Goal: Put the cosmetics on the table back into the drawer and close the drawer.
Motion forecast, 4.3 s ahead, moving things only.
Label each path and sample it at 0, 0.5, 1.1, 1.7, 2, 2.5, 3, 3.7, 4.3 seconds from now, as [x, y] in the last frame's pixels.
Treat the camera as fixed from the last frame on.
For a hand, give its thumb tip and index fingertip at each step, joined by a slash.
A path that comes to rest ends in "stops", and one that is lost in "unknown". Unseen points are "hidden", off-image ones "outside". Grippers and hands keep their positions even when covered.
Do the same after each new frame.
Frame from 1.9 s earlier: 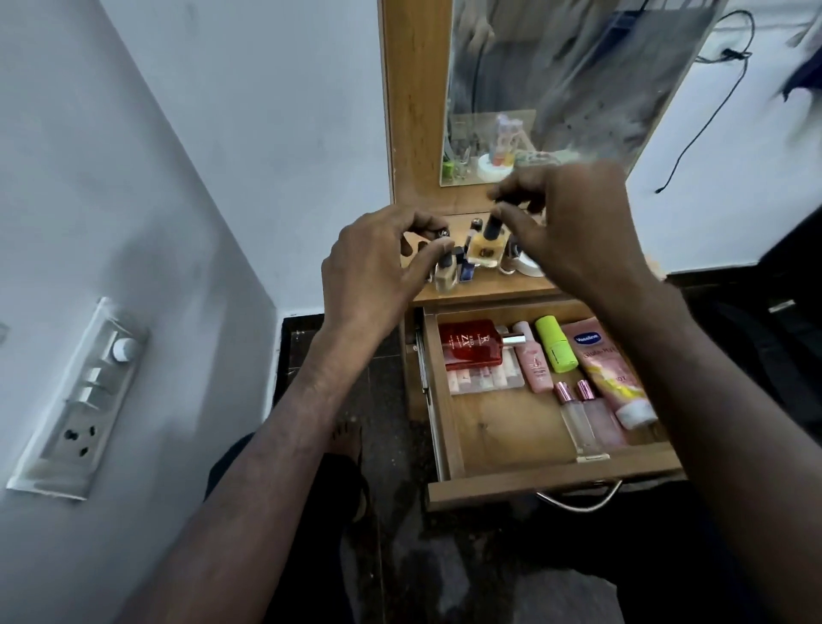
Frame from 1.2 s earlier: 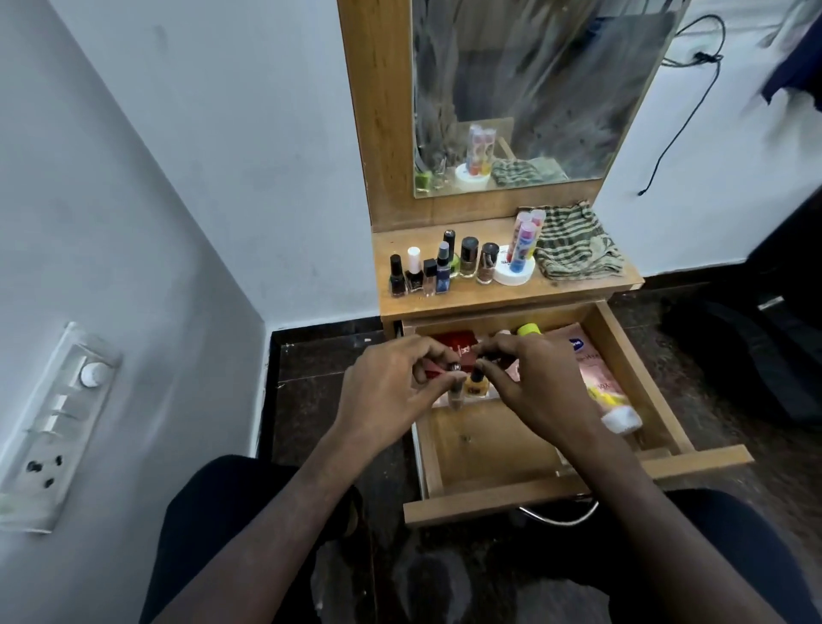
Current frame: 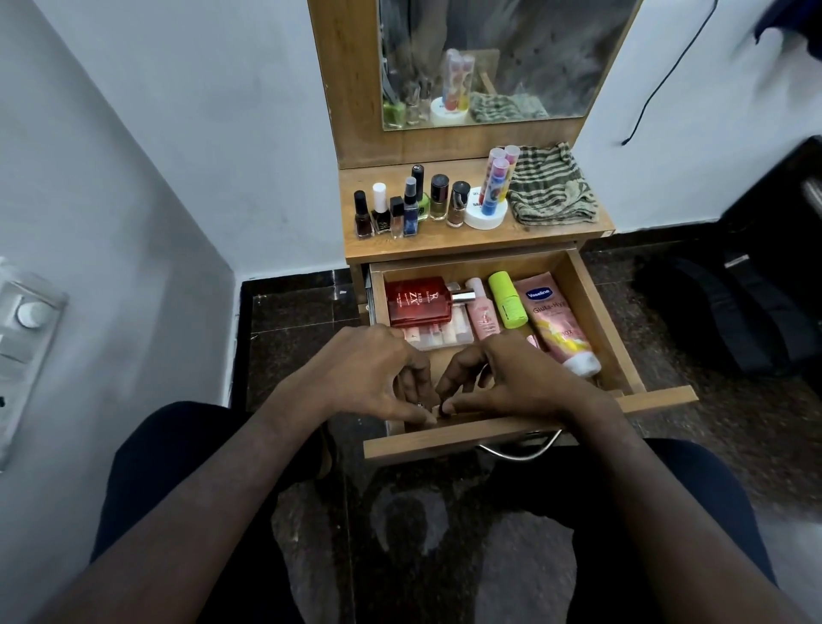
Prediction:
dark nail polish with slim black cap: [362, 215] [362, 215] [362, 215] [344, 225] [396, 303] [421, 378] [416, 386] [409, 398] [409, 398]
dark nail polish with white cap: [380, 208] [380, 208] [380, 208] [378, 203] [438, 307] [436, 376] [428, 396] stops
left hand: [440, 413]/[419, 389] [412, 318]/[408, 324] [359, 202]/[345, 177] [326, 212]/[315, 198] [388, 291]/[381, 270] [428, 376]/[429, 354] [423, 393]/[423, 375] [387, 238]/[376, 215] [397, 229]/[380, 214]
right hand: [448, 402]/[444, 391] [454, 371]/[449, 376] [382, 178]/[380, 138] [372, 187]/[378, 166] [441, 291]/[444, 278] [436, 366]/[435, 353] [446, 358]/[443, 364] [429, 256]/[429, 224] [432, 209]/[435, 195]

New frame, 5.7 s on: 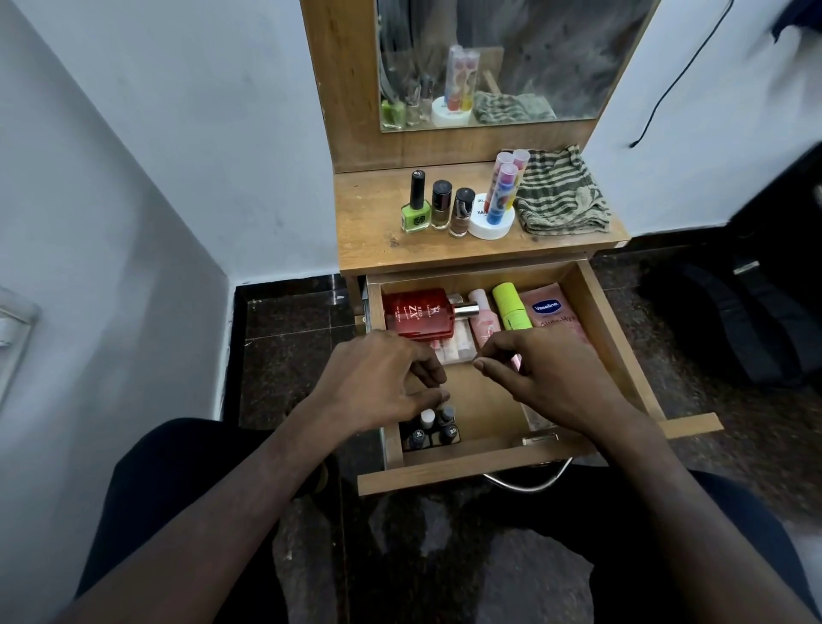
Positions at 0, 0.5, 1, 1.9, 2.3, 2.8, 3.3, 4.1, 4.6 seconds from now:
round nail polish with wide dark cap: [441, 205] [441, 205] [446, 209] [405, 360] [405, 387] [405, 400] stops
round nail polish with wide dark cap: [461, 211] [461, 211] [463, 213] [426, 347] [422, 383] [425, 400] stops
green nail polish with black cap: [416, 205] [416, 205] [416, 205] [416, 205] [416, 205] [416, 205] [416, 205] [417, 209] [458, 319]
blue lip balm tube: [501, 196] [501, 196] [501, 196] [501, 196] [501, 196] [501, 196] [501, 196] [507, 198] [492, 331]
left hand: [452, 386]/[440, 368] [438, 217]/[436, 172] [438, 208]/[434, 185] [414, 362]/[412, 331] [413, 389]/[414, 343] [401, 387]/[422, 333] [400, 323]/[407, 286] [423, 203]/[412, 173] [463, 309]/[452, 284]
right hand: [475, 357]/[480, 359] [465, 236]/[475, 189] [466, 219]/[474, 190] [429, 356]/[432, 340] [430, 385]/[421, 372] [441, 369]/[428, 392] [460, 304]/[453, 302] [509, 194]/[525, 175] [496, 324]/[505, 302]

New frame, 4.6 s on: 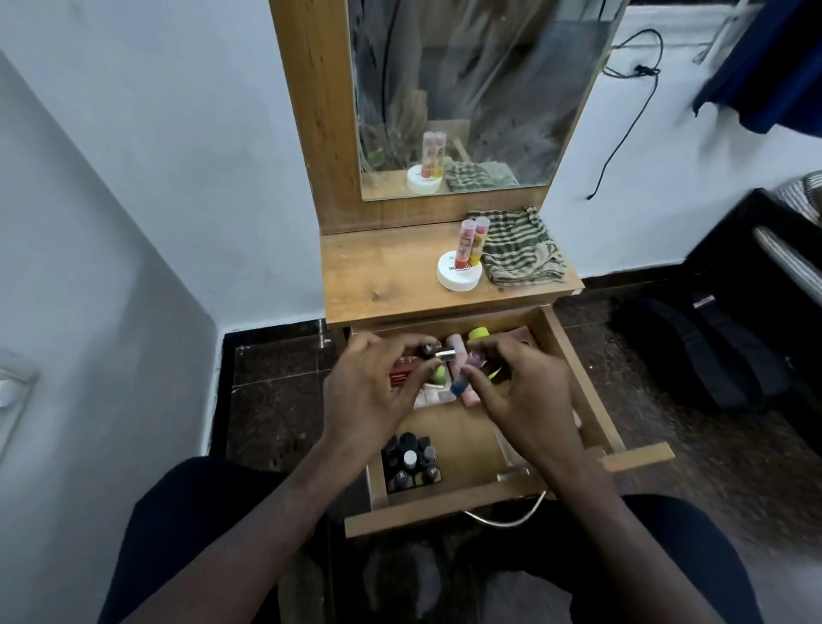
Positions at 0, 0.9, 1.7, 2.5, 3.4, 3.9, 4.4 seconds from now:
green nail polish with black cap: [434, 365] [459, 461] hidden [456, 469] stops
blue lip balm tube: [465, 376] [484, 396] [385, 417] [385, 424] stops
red-pink lip balm tube: [464, 244] [464, 244] [464, 244] [464, 244] [460, 241] [410, 367] [397, 410]
yellow lip balm tube: [478, 241] [478, 241] [478, 241] [478, 241] [493, 231] [446, 344] [415, 402]
left hand: [437, 359]/[427, 335] [478, 465]/[460, 446] [357, 322]/[365, 346] [429, 265]/[427, 242] [464, 237]/[450, 223] [411, 363]/[405, 341] [410, 411]/[400, 393]
right hand: [468, 369]/[474, 350] [484, 386]/[490, 364] [384, 417]/[380, 399] [508, 260]/[514, 241] [499, 235]/[508, 220] [444, 346]/[450, 332] [413, 417]/[414, 400]

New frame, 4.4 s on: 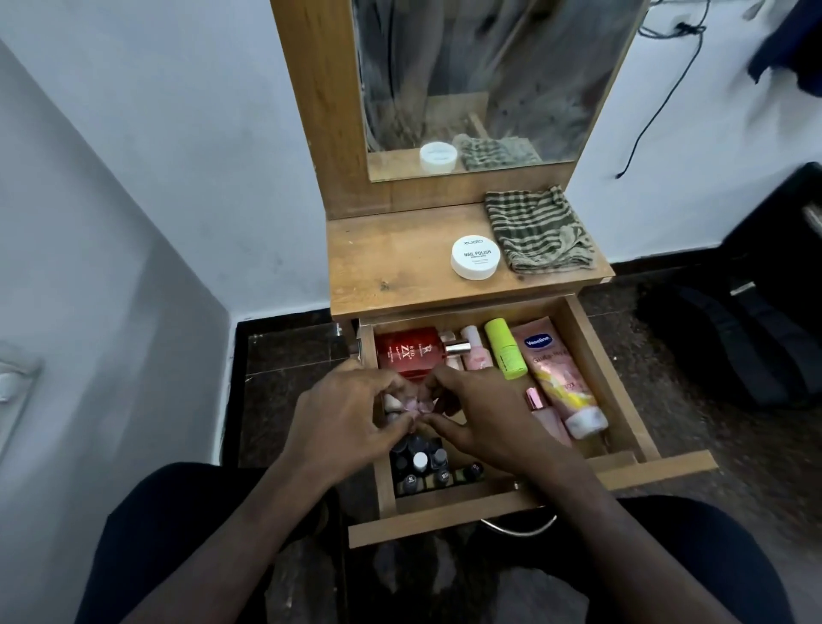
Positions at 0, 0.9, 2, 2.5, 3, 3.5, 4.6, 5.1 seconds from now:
round white jar: [475, 256] [475, 256] [482, 312] [483, 422] [472, 422] [503, 433] stops
wooden drawer with metal handle: [501, 412] [501, 412] [501, 412] [501, 412] [501, 412] [501, 412] [502, 414] [494, 387]
left hand: [420, 409]/[410, 390] [418, 400]/[404, 376] [414, 323]/[389, 269] [409, 320]/[388, 268] [410, 321]/[389, 269] [408, 352]/[380, 304] [489, 553]/[384, 369] [475, 494]/[385, 338]
right hand: [424, 415]/[424, 397] [436, 411]/[432, 384] [475, 337]/[491, 293] [491, 449]/[464, 395] [478, 424]/[467, 386] [525, 364]/[527, 325] [618, 375]/[622, 342] [575, 397]/[578, 345]

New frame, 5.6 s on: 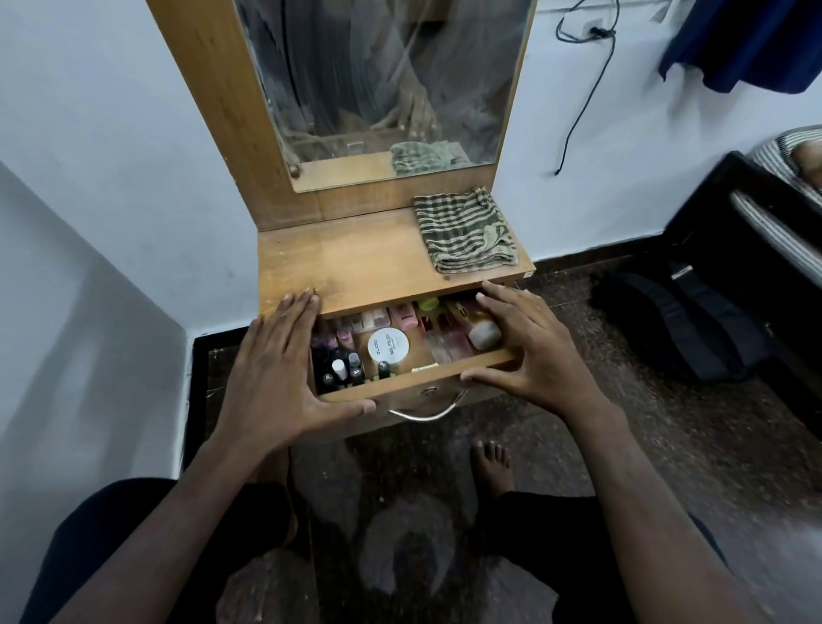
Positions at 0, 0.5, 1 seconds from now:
wooden drawer with metal handle: [411, 341] [405, 337] [399, 322]
left hand: [377, 402]/[311, 290] [342, 333]/[314, 282] [322, 311]/[315, 279]
right hand: [463, 373]/[481, 293] [449, 318]/[460, 273] [447, 298]/[451, 259]

